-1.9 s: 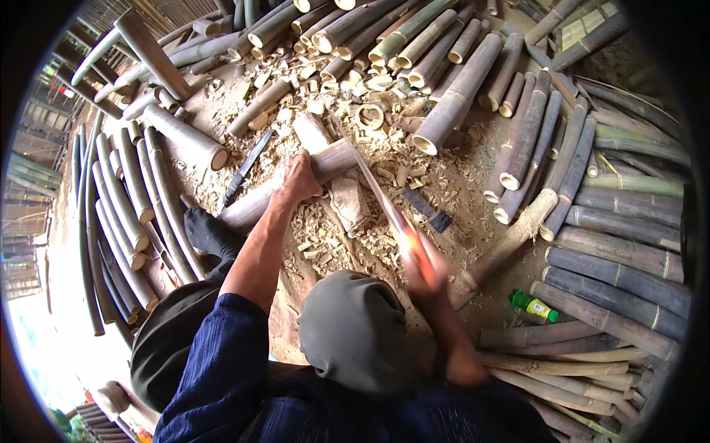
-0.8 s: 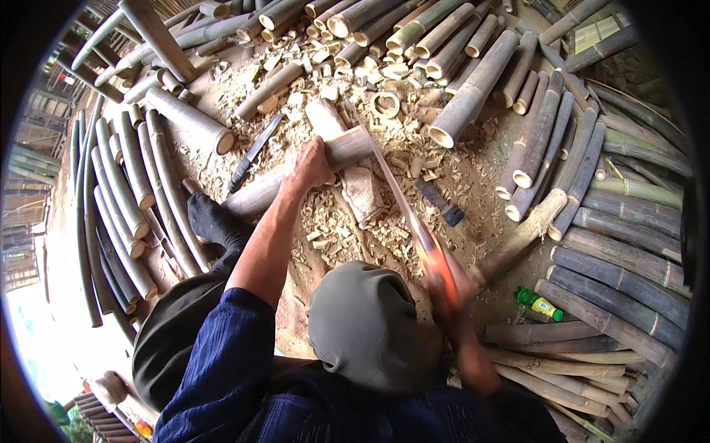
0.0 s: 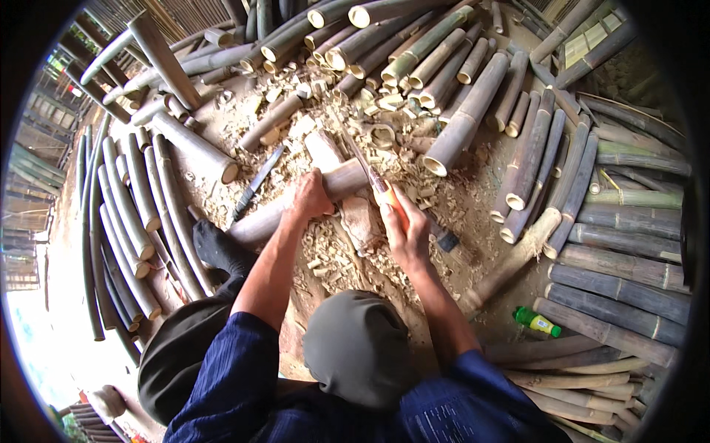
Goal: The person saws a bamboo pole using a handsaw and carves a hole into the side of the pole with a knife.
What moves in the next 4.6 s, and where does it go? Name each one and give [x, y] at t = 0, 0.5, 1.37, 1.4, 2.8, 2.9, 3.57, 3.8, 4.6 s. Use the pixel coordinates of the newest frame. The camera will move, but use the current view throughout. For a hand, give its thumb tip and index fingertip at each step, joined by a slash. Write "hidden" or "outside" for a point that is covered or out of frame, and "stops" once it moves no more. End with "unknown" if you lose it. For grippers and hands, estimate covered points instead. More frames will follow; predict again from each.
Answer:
orange-handled handsaw: [368, 172] [502, 323] hidden hidden hidden hidden hidden hidden hidden
bamboo pole with two carved holes: [297, 203] [293, 184] [268, 225] [268, 225] [236, 165] [208, 186] [331, 234] [331, 234] [338, 243]
thick plain bamboo pole: [467, 113] [467, 113] [467, 113] [467, 113] [467, 113] [467, 113] [470, 108] [472, 110] [357, 164]
pale wooden support block: [348, 202] [348, 202] [348, 202] [348, 202] [352, 169] [346, 141] [324, 105] stops
left hand: [325, 205]/[315, 182] [307, 202]/[296, 152] [203, 227]/[196, 198] [211, 242]/[197, 213] [248, 190]/[243, 174] [202, 190]/[206, 178] [298, 271]/[314, 269] [311, 278]/[327, 264] [270, 244]/[268, 205]
right hand: [388, 205]/[391, 186] [487, 342]/[518, 316] [455, 300]/[477, 283] [453, 293]/[474, 275] [364, 224]/[375, 197] [356, 201]/[372, 174] [443, 144]/[465, 153] [445, 139]/[457, 148] [416, 221]/[436, 206]

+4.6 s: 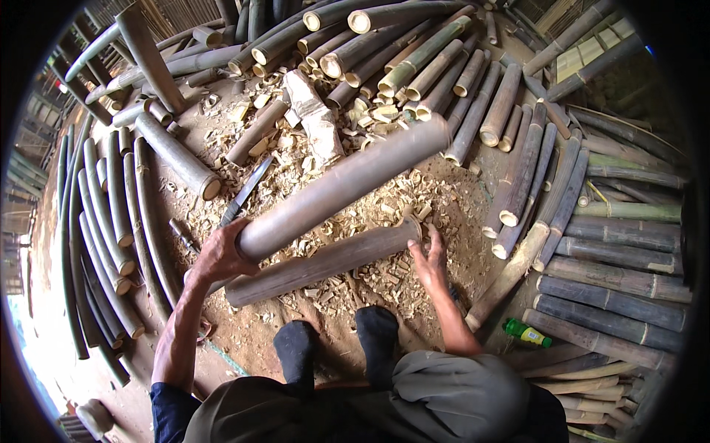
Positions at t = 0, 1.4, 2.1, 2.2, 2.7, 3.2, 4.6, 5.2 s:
thick plain bamboo pole: [346, 185] [316, 233] stops
short curved-blade knife: [457, 299] [427, 270] [426, 257] [431, 257] [406, 263] [345, 278] [312, 285] [317, 283]
left hand: [256, 270]/[252, 228] [238, 298]/[231, 294] [243, 303]/[211, 289] [243, 303]/[215, 289] [245, 302]/[217, 287] [285, 298]/[261, 239] [283, 293]/[266, 236] [284, 292]/[266, 234]
right hand: [405, 241]/[424, 225] [428, 254]/[428, 248] [427, 241]/[433, 223] [436, 239]/[439, 222] [417, 240]/[407, 231] [354, 288]/[352, 273] [321, 289]/[325, 284] [324, 280]/[329, 277]

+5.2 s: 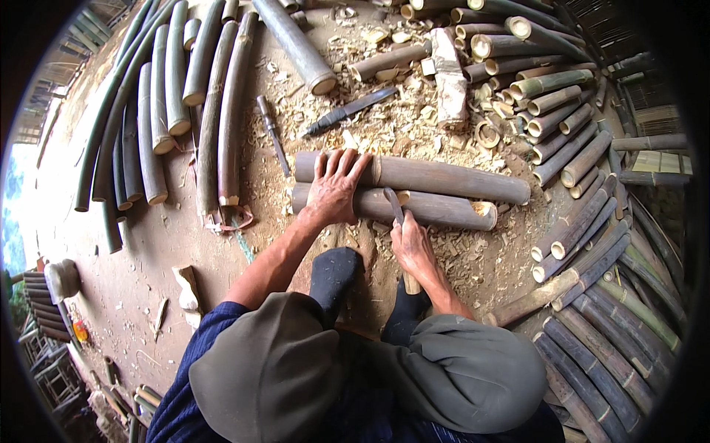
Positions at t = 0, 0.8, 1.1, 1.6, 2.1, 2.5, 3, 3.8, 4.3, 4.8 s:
bamboo pole with two carved holes: [394, 206] [495, 207] [515, 210] [510, 207] [488, 208] [479, 203] [459, 206] [386, 230] [202, 120] [147, 158]
short curved-blade knife: [401, 221] [491, 234] [486, 227] [487, 223] [488, 220] [470, 220] [468, 219] [480, 276] stops
left hand: [353, 216]/[370, 153] [398, 230]/[420, 164] [398, 222]/[421, 161] [399, 223]/[422, 163] [403, 222]/[427, 162] [402, 222]/[426, 163] [400, 223]/[424, 163] [342, 234]/[343, 205] [266, 197]/[246, 184] [181, 194]/[159, 191]
right hand: [399, 223]/[402, 223] [489, 238]/[489, 236] [483, 233]/[479, 239] [482, 227]/[483, 233] [484, 226]/[483, 232] [465, 229]/[464, 233] [461, 225]/[468, 230] [476, 277]/[492, 267] stops

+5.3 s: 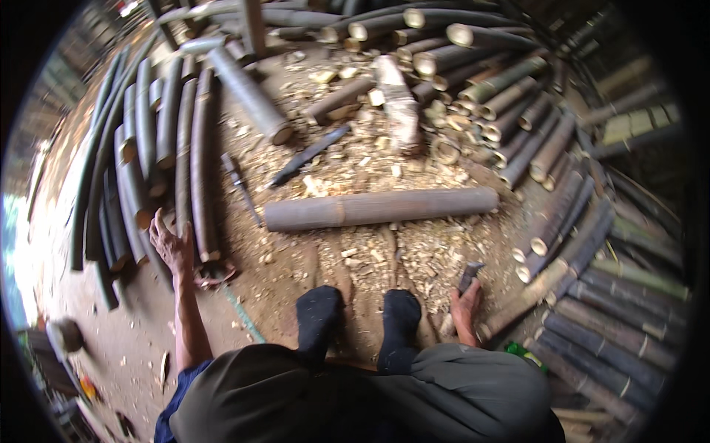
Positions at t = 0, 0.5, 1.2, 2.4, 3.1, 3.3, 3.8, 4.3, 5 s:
thick plain bamboo pole: [380, 207] [379, 206] [291, 134] [248, 215] [238, 253] [235, 256] [261, 256] [252, 264] [275, 286]
long knife with black-wrapped handle: hidden hidden hidden hidden [380, 194] [370, 189] [375, 189] [403, 201] [394, 182]
left hand: [185, 226]/[156, 211] [335, 224]/[335, 196] [202, 31]/[228, 30] [84, 234]/[94, 170] [111, 339]/[85, 231] [116, 369]/[76, 231] [125, 359]/[85, 232] [129, 368]/[89, 242] outside/[95, 322]
right hand: [453, 289]/[470, 278] [443, 293]/[466, 276] [487, 318]/[501, 310] [446, 422]/[454, 412] [393, 240]/[401, 222] [386, 227]/[396, 207] [385, 231]/[399, 209] [401, 234]/[410, 227] [397, 235]/[413, 212]

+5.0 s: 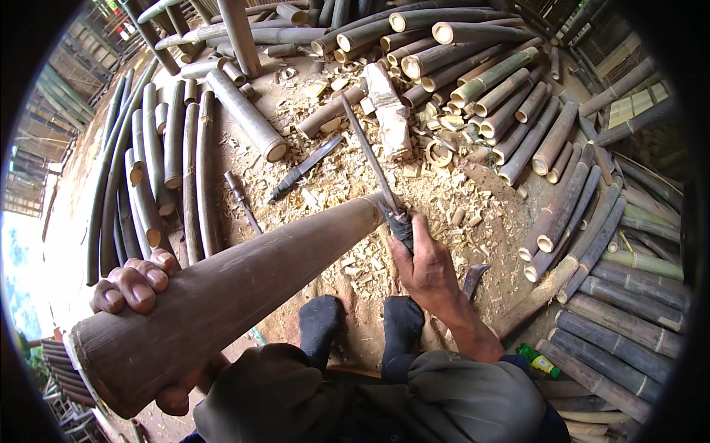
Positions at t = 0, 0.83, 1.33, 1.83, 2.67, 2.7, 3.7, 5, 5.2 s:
thick plain bamboo pole: [250, 282] [238, 278] [243, 273] [249, 226] [308, 250] [312, 250] [292, 259] [238, 209] [238, 213]
pale wooden support block: [388, 112] [388, 112] [388, 112] [388, 112] [388, 112] [388, 112] [390, 99] [378, 217] [378, 217]
long knife with black-wrapped handle: [383, 188] [418, 200] [347, 223] [451, 222] [452, 216] [455, 217] [458, 246] [457, 221] [447, 217]
left hand: [191, 421]/[106, 303] [165, 396]/[102, 272] [164, 381]/[103, 260] [269, 232]/[243, 214] [315, 270]/[300, 237] [319, 276]/[306, 242] [252, 273]/[257, 264] [233, 220]/[207, 172] [243, 220]/[207, 176]
right hand: [391, 241]/[407, 218] [422, 244]/[429, 235] [377, 253]/[386, 237] [446, 250]/[461, 240] [451, 242]/[461, 231] [451, 242]/[462, 232] [398, 132]/[431, 112] [450, 262]/[464, 254] [442, 259]/[446, 255]

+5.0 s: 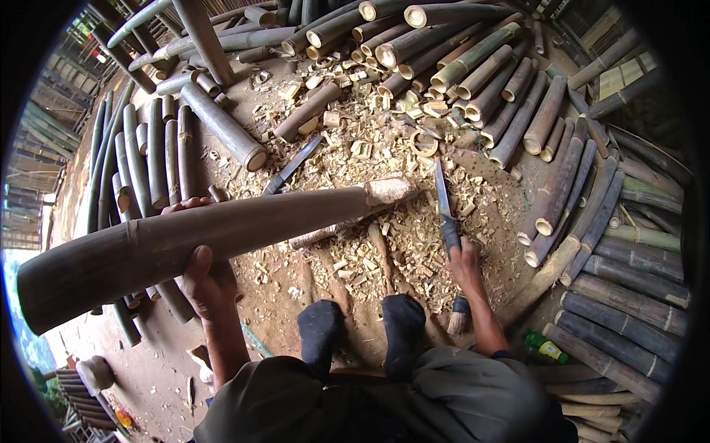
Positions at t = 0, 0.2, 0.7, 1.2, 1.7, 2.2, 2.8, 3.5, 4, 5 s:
thick plain bamboo pole: [211, 235] [211, 239] [209, 255] [209, 257] [206, 256] [208, 249] [195, 252] [198, 237] stops
long knife with black-wrapped handle: [446, 210] [434, 208] [397, 156] [411, 155] [413, 167] [371, 198] [360, 181] [372, 196] stops
left hand: [205, 248]/[178, 201] [215, 248]/[178, 206] [250, 257]/[192, 208] [264, 254]/[198, 207] [251, 257]/[192, 211] [250, 248]/[194, 208] [243, 240]/[193, 206] [248, 231]/[198, 197] [257, 227]/[206, 192] [268, 232]/[216, 195]
right hand: [442, 253]/[457, 243] [433, 253]/[437, 247] [402, 225]/[412, 208] [403, 218]/[409, 211] [394, 220]/[400, 211] [384, 230]/[395, 221] [380, 220]/[392, 218] stops

